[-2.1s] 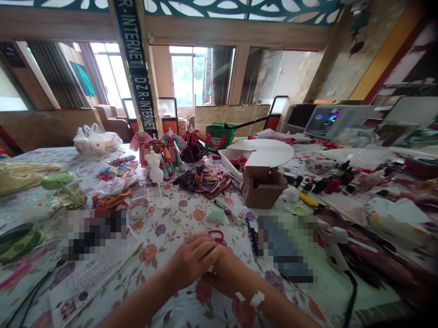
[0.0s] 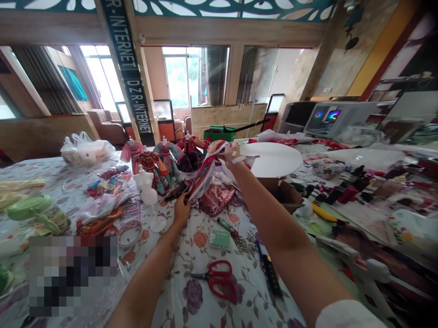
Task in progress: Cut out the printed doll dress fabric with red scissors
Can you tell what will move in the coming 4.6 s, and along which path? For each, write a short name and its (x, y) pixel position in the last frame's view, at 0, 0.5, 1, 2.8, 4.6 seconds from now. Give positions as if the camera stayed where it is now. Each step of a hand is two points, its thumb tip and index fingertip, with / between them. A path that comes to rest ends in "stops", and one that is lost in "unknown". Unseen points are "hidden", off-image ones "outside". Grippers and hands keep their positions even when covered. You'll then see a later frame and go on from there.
printed doll dress fabric: (204, 171) (209, 159) (238, 151) (169, 255) (171, 257)
left hand: (192, 197)/(189, 192) (194, 194)/(187, 177) (212, 204)/(213, 198) (169, 236)/(167, 235) (177, 242)/(174, 242)

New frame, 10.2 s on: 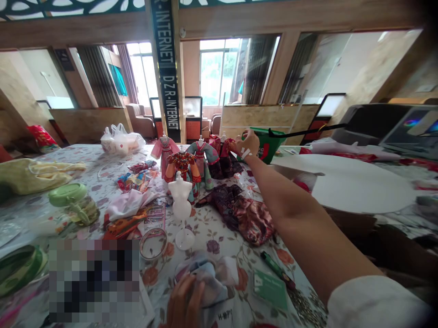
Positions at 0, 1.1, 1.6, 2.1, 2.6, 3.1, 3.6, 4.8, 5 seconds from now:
printed doll dress fabric: (209, 284) (204, 308) (211, 303) (208, 297) (211, 295) (210, 294) (209, 294) (202, 302) (202, 302)
maroon and pink satin fabric: (253, 219) (253, 219) (258, 216) (261, 183) (258, 170) (249, 194) (238, 204) stops
clear packet of rhinestone stickers: hidden outside outside outside outside outside outside outside (110, 327)
left hand: (201, 304)/(202, 283) (191, 306)/(184, 279) (202, 317)/(199, 285) (199, 304)/(196, 275) (205, 310)/(203, 276) (204, 308)/(201, 273) (202, 304)/(197, 271) outside/(100, 302) outside/(101, 307)
right hand: (239, 137)/(242, 133) outside (246, 230)/(247, 222) (256, 157)/(260, 151) (264, 140)/(267, 137) (242, 172)/(243, 167) unknown

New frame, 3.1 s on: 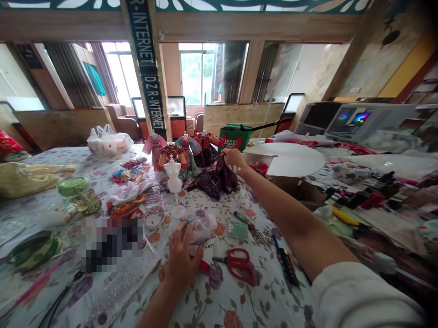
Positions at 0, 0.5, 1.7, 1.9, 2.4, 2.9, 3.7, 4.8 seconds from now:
maroon and pink satin fabric: (227, 174) (219, 183) stops
clear packet of rhinestone stickers: (116, 287) (116, 287) (132, 270) (132, 270) (134, 272) (128, 194) (135, 203) (124, 219)
left hand: (197, 243)/(194, 224) (196, 242)/(191, 222) (133, 290)/(121, 256) (129, 297)/(121, 261) (131, 296)/(123, 260) (123, 205)/(112, 193) (144, 194)/(140, 184) unknown

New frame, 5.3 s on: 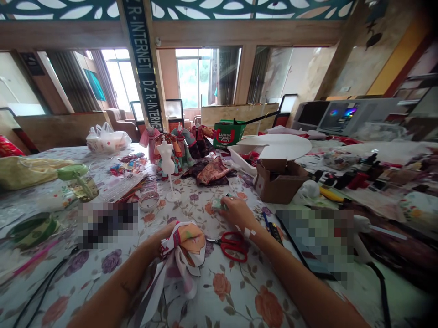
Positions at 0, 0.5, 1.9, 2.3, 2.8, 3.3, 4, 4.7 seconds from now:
printed doll dress fabric: (183, 253) (190, 241) (195, 224) (182, 246) (182, 242) (175, 255) (176, 224) (175, 251)
small green packet: (219, 206) (222, 197) stops
left hand: (192, 220)/(195, 224) (183, 215)/(190, 225) (138, 199)/(144, 196) (160, 206)/(160, 203) (158, 199)/(159, 195) (158, 244)/(159, 231) (143, 221)/(150, 190) (156, 227)/(167, 213)
right hand: (223, 211)/(222, 206) (208, 211)/(204, 210) (273, 185)/(276, 185) (228, 202)/(228, 199) (230, 204)/(225, 202) (210, 243)/(207, 216) (232, 189)/(231, 183) (214, 211)/(208, 201)

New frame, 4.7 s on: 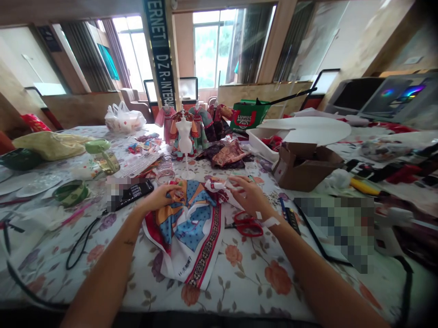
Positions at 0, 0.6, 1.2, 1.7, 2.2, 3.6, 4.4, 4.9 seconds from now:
printed doll dress fabric: (190, 223) (192, 217) (193, 216) (196, 216) (190, 209) (199, 232) (197, 224) (199, 221)
red scissors: (245, 224) (246, 222) (246, 221) (256, 230) hidden hidden (270, 229) (270, 229)
left hand: (173, 201)/(183, 190) (168, 190)/(177, 179) (166, 190)/(171, 182) (201, 206)/(201, 208) (189, 258)/(193, 246) (200, 208)/(207, 206) (170, 186)/(165, 186) (176, 201)/(172, 204)
right hand: (231, 191)/(224, 181) (230, 231)/(228, 237) (240, 217)/(233, 213) (254, 219)/(263, 223) (221, 226)/(217, 213) (228, 253)/(238, 257) (219, 226)/(214, 221) (210, 244)/(215, 208)

